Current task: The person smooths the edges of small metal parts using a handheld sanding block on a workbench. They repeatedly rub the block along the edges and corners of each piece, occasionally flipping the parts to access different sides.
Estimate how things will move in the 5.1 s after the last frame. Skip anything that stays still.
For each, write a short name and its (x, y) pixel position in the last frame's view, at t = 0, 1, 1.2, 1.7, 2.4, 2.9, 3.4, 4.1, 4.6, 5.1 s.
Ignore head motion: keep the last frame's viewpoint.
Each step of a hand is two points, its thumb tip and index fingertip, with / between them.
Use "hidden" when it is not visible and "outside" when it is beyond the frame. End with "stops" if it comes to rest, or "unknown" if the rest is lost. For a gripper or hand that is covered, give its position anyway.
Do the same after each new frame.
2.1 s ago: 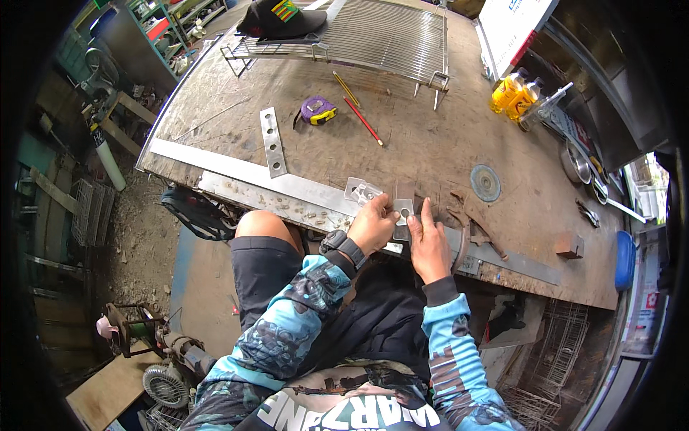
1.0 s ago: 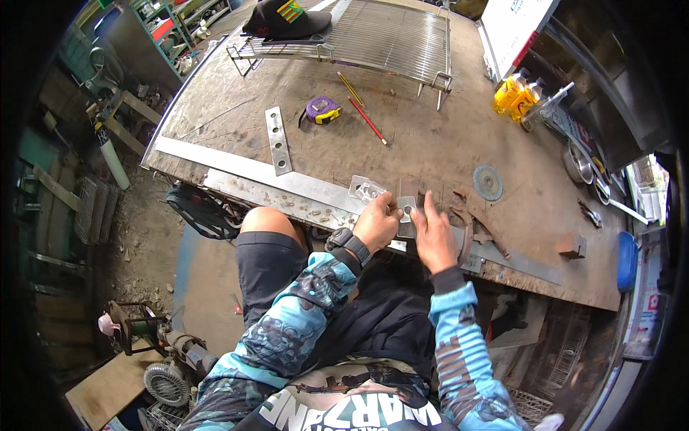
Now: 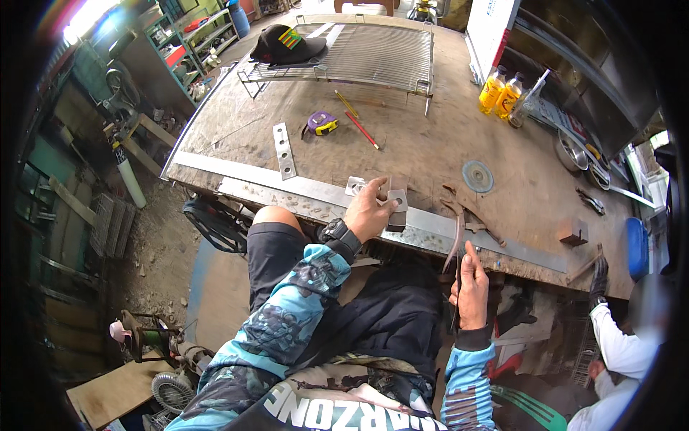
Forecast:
dark sandpaper strip: (458, 282) (439, 284) (432, 263) (426, 258) (418, 251) (452, 263) (423, 234) (443, 258) (425, 243) (409, 236)
square metal plate with hole: (397, 200) (387, 207) (390, 206) (397, 212) (398, 210) (401, 202) hidden hidden (381, 206) (406, 216)
left hand: (392, 202)/(386, 180) (384, 212)/(382, 219) (386, 208)/(383, 215) (391, 216)/(385, 217) (393, 213)/(388, 215) (383, 219)/(397, 205) (384, 221)/(385, 211) (375, 208)/(371, 194) (384, 206)/(382, 201) (397, 232)/(397, 204)
right hand: (468, 255)/(466, 244) (446, 265)/(443, 253) (438, 244)/(446, 228) (403, 208)/(423, 192) (419, 235)/(435, 218) (458, 244)/(466, 232) (424, 214)/(432, 205) (447, 238)/(449, 230) (428, 223)/(429, 218) (410, 219)/(420, 209)

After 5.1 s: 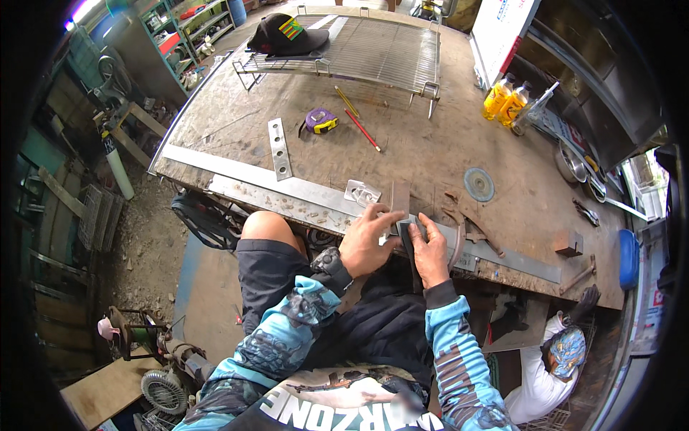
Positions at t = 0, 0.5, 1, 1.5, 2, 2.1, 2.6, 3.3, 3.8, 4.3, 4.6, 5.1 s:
dark sandpaper strip: (408, 242) (415, 242) (415, 244) (412, 242) (413, 233) (410, 227) (410, 243) (411, 240) (407, 225) (412, 243) (408, 247) (441, 272)
left hand: (397, 239)/(399, 211) (397, 233)/(399, 205) (396, 231)/(394, 204) (397, 235)/(395, 210) (397, 234)/(395, 211) (397, 234)/(393, 210) (397, 234)/(395, 211) (398, 234)/(396, 211) (394, 232)/(391, 209) (396, 232)/(394, 209) (394, 233)/(392, 210) (391, 226)/(388, 202)
right hand: (410, 225)/(420, 215) (418, 221)/(418, 214) (410, 225)/(425, 217) (407, 228)/(420, 224) (408, 217)/(423, 212) (406, 208)/(420, 206) (405, 227)/(419, 225) (405, 224)/(421, 220) (403, 207)/(419, 203) (405, 222)/(422, 218) (404, 228)/(420, 224) (442, 252)/(449, 249)

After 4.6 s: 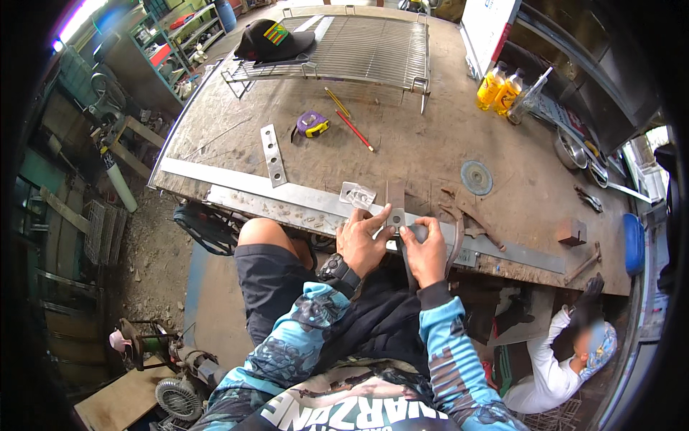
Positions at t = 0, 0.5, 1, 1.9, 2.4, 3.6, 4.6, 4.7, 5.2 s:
dark sandpaper strip: (407, 246) (441, 269) (448, 288) (405, 240) (402, 240) (452, 275) (419, 252) (413, 248) (404, 248)
square metal plate with hole: (395, 219) (394, 216) (392, 217) (389, 220) (391, 222) (322, 200) stops
left hand: (392, 233)/(389, 210) (388, 226)/(384, 202) (387, 219)/(397, 205) (387, 220)/(382, 213) (389, 225)/(381, 217) (376, 205)/(363, 196) (387, 225)/(385, 234) stops
right hand: (402, 227)/(417, 222) (441, 249)/(448, 245) (450, 266)/(456, 261) (401, 223)/(416, 217) (397, 226)/(414, 220) (448, 262)/(455, 255) (416, 234)/(427, 226) (408, 230)/(421, 223) (400, 229)/(415, 225)

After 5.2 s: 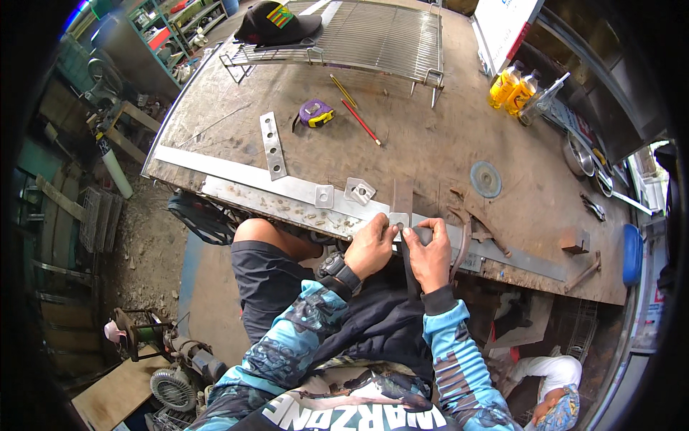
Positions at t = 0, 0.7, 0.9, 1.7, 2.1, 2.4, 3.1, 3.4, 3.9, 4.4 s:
dark sandpaper strip: (409, 250) (411, 233) (408, 255) (408, 250) (409, 244) (419, 243) (415, 231) (411, 226) (405, 242) (409, 240)
right hand: (407, 230)/(422, 226) (408, 208)/(425, 205) (407, 234)/(423, 231) (406, 231)/(422, 227) (408, 229)/(425, 225) (411, 231)/(426, 226) (408, 217)/(423, 211) (407, 205)/(423, 202) (401, 220)/(418, 215) (403, 227)/(420, 222)

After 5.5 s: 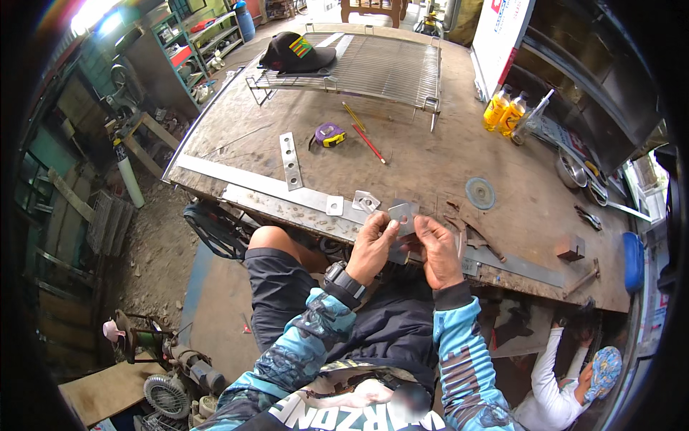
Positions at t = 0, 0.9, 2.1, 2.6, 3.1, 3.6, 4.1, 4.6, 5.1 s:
dark sandpaper strip: hidden (399, 221) (402, 207) stops
square metal plate with hole: (404, 219) (427, 221) (417, 229) (416, 231) (418, 234) (416, 237) (416, 230) (417, 233) (416, 237)
left hand: (398, 224)/(398, 230) (386, 203)/(403, 205) (404, 237)/(404, 209) (403, 242)/(401, 209) stops
right hand: (419, 219)/(407, 219) (434, 223)/(436, 214) (410, 226)/(418, 233) (411, 227)/(425, 245) (412, 230)/(425, 248) (411, 232)/(421, 247) (411, 226)/(419, 241) (411, 230)/(421, 246) (410, 234)/(421, 251)

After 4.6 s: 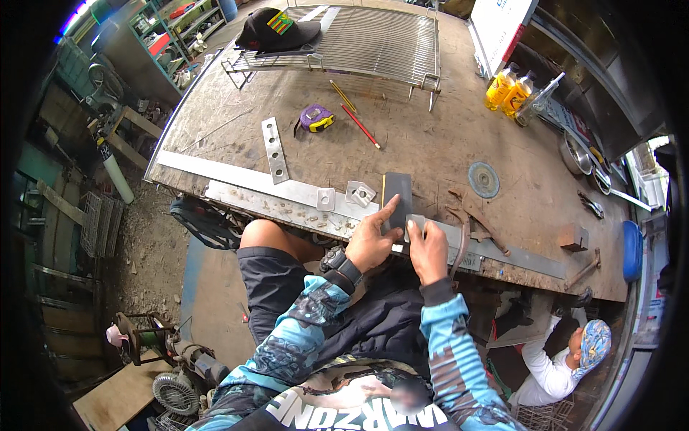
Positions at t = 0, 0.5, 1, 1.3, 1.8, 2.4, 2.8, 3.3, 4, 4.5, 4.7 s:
square metal plate with hole: (416, 224) (414, 228) (416, 230) (414, 203) (415, 200) (415, 227) (413, 213) (414, 224) (411, 190) (461, 223) (454, 223)
right hand: (409, 221)/(420, 238) (408, 225)/(420, 243) (409, 225)/(420, 240) (409, 202)/(420, 218) (409, 198)/(419, 212) (408, 224)/(420, 242) (409, 211)/(421, 228) (407, 221)/(419, 237) (406, 186)/(418, 201) (457, 218)/(455, 229) (448, 215)/(447, 225)

